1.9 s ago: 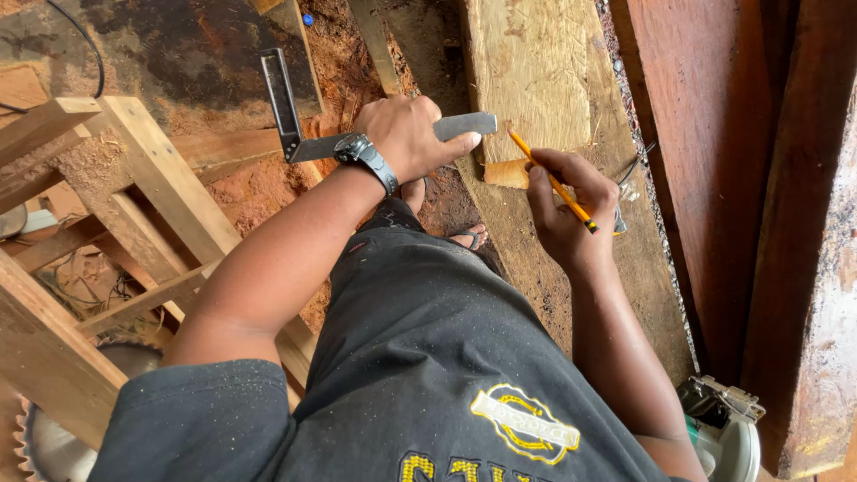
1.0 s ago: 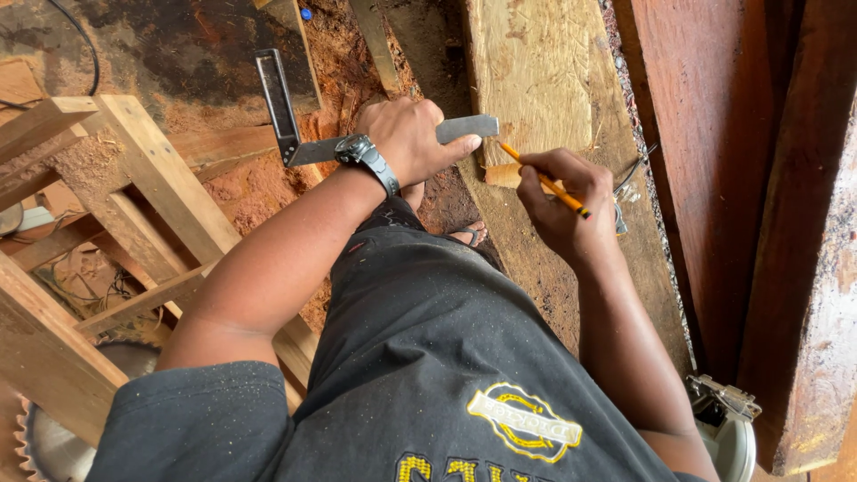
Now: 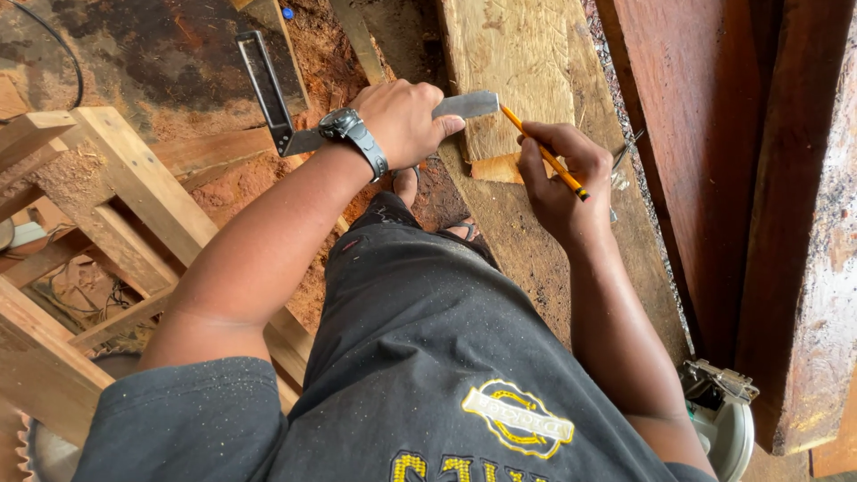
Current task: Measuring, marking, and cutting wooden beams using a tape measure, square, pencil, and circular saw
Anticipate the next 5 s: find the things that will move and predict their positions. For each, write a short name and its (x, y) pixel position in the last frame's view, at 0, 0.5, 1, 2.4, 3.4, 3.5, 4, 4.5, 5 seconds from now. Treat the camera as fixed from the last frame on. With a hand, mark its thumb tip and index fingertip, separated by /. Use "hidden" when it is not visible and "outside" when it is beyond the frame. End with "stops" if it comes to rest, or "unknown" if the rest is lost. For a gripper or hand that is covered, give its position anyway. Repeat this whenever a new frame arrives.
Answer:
metal try square with black handle: (311, 139) (309, 132) (315, 128) (344, 105) (358, 88) (359, 87) (358, 86) (351, 115) (478, 268)
orange pencil: (542, 151) (573, 152) (584, 156) (599, 130) (639, 139) (634, 129) (618, 109) (677, 173) (571, 317)
left hand: (462, 120)/(428, 120) (458, 100)/(430, 125) (471, 102)/(435, 117) (495, 94)/(469, 61) (505, 81)/(491, 61) (508, 81)/(491, 63) (509, 79)/(497, 63) (486, 78)/(475, 49) (507, 199)/(532, 216)
right hand: (527, 143)/(520, 131) (558, 139)/(546, 128) (570, 145)/(559, 133) (586, 122)/(573, 111) (624, 128)/(611, 119) (618, 117)/(604, 114) (602, 101)/(589, 96) (653, 150)/(639, 149) (529, 336)/(553, 283)

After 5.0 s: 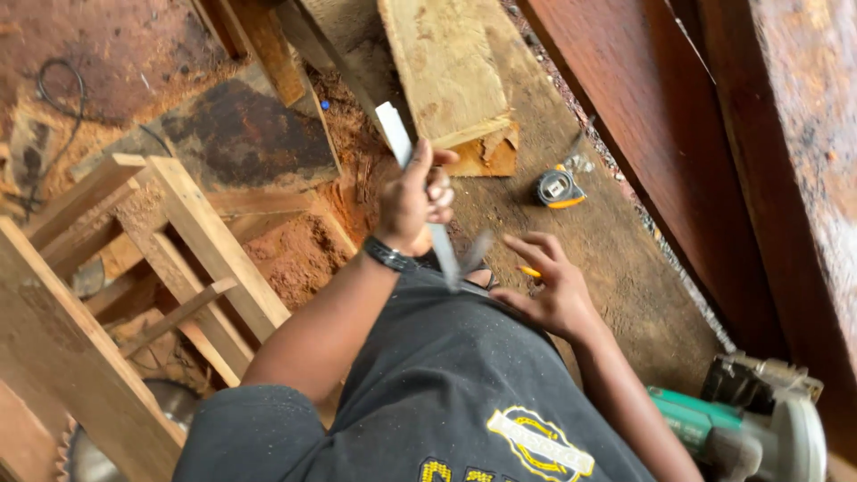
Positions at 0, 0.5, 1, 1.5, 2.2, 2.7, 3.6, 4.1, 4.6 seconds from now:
metal try square with black handle: (439, 238) (518, 234) (527, 260) (527, 260) (527, 260) (536, 236) (648, 281) (734, 269) (819, 257)
orange pencil: (529, 272) (553, 282) (706, 455) outside outside outside (807, 472) outside outside
green and grey circular saw: (743, 431) (743, 431) (743, 431) (725, 432) (736, 437) (747, 440) (756, 436) stops
left hand: (422, 140)/(454, 160) (519, 238)/(481, 187) (623, 260)/(644, 210) (641, 202)/(652, 167) (611, 275)/(627, 246) (570, 311)/(584, 272) (738, 268)/(743, 271) unknown
right hand: (491, 295)/(506, 239) (564, 304)/(565, 266) (663, 448)/(705, 453) outside (676, 481)/outside outside (776, 450)/(760, 431) outside outside

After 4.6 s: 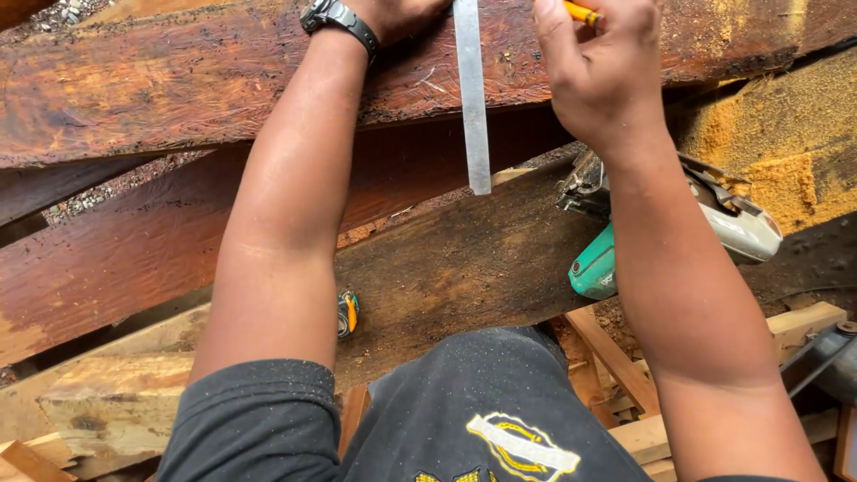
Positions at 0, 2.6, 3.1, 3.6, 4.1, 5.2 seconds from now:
metal try square with black handle: (470, 74) (104, 325) (117, 436) (287, 358) (403, 385) (403, 385)
orange pencil: (578, 12) hidden (328, 358) (358, 361) stops
green and grey circular saw: (629, 234) (629, 234) (629, 234) (629, 234) (669, 232) outside
weathered reddish-brown wooden beam: (388, 67) (388, 67) (388, 67) (388, 67) (388, 67) (436, 73)
left hand: (434, 20)/(415, 27) (37, 334)/(64, 361) (210, 416)/(191, 428) (344, 366)/(362, 382) (607, 148)/(616, 24) (594, 73)/outside
right hand: outside/(572, 55) (751, 377)/(682, 295) (369, 367)/(365, 354) (526, 346)/(543, 330) (696, 316)/(677, 286) outside

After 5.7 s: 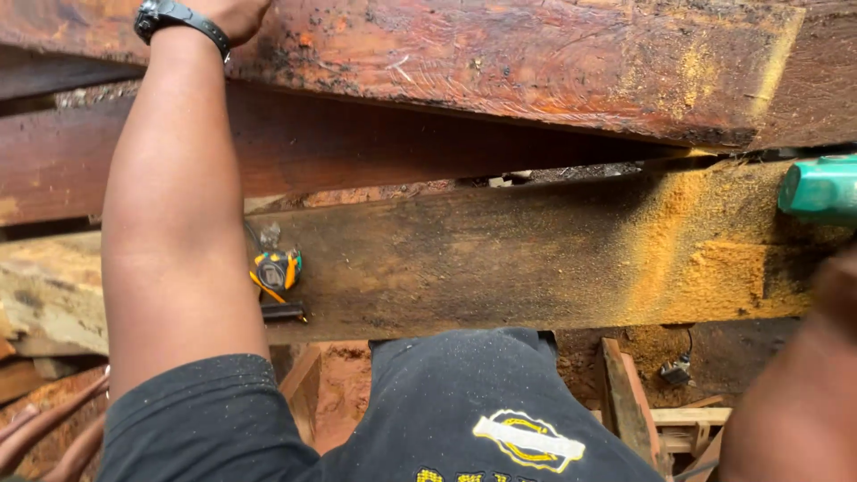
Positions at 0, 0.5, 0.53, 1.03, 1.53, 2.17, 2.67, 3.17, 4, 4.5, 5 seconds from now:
green and grey circular saw: (823, 190) (823, 190) (823, 190) (823, 190) outside outside outside outside outside (729, 313) (510, 414)
weathered reddish-brown wooden beam: (372, 50) (367, 52) (355, 55) (340, 125) (342, 145) (408, 130) (368, 209) (412, 179) (425, 189) (433, 180) (390, 173)

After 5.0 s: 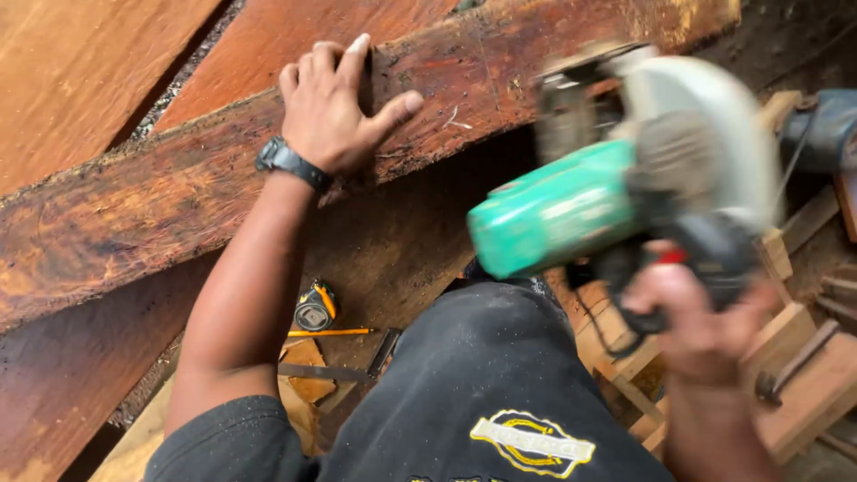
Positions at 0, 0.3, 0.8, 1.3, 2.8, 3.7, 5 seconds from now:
green and grey circular saw: (636, 181) (497, 220) (452, 204) (437, 185) (407, 173) (409, 168) (388, 137)
weathered reddish-brown wooden beam: (335, 141) (324, 134) (309, 150) (310, 158) (302, 160) (299, 159) (294, 158)
left hand: (420, 102)/(369, 38) (439, 147)/(376, 28) (446, 146)/(369, 27) (444, 132)/(366, 28) (432, 120)/(363, 28) (434, 123)/(362, 26) (420, 89)/(369, 32)
right hand: (663, 264)/(659, 269) (516, 291)/(521, 285) (502, 277)/(507, 284) (502, 269)/(503, 279) (499, 262)/(504, 267) (504, 265)/(509, 270) (493, 234)/(498, 242)

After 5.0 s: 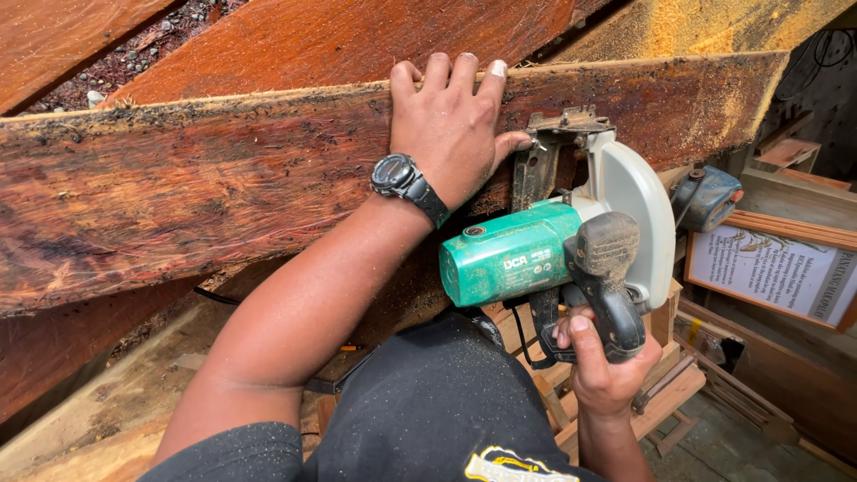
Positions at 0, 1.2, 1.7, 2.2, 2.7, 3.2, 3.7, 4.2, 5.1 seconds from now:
green and grey circular saw: (573, 244) (578, 214) (582, 200) (584, 184) (588, 162) (592, 144) (596, 117) (601, 89) outside
weathered reddish-brown wooden beam: (348, 167) (345, 172) (341, 172) (340, 172) (337, 166) (327, 161) (273, 168) (273, 168) (331, 162)
left hand: (529, 143)/(498, 64) (533, 106)/(492, 89) (535, 90)/(490, 88) (536, 71)/(492, 78) (538, 42)/(490, 63) (538, 15)/(485, 39) outside/(466, 13) (372, 91)/(386, 94) (404, 185)/(402, 198)
right hand: (577, 317)/(575, 323) (583, 293)/(583, 299) (585, 278)/(583, 283) (589, 264)/(586, 270) (593, 245)/(590, 254) (597, 228)/(595, 235) (603, 202)/(602, 210) (608, 173)/(605, 183) (632, 56)/(623, 53)

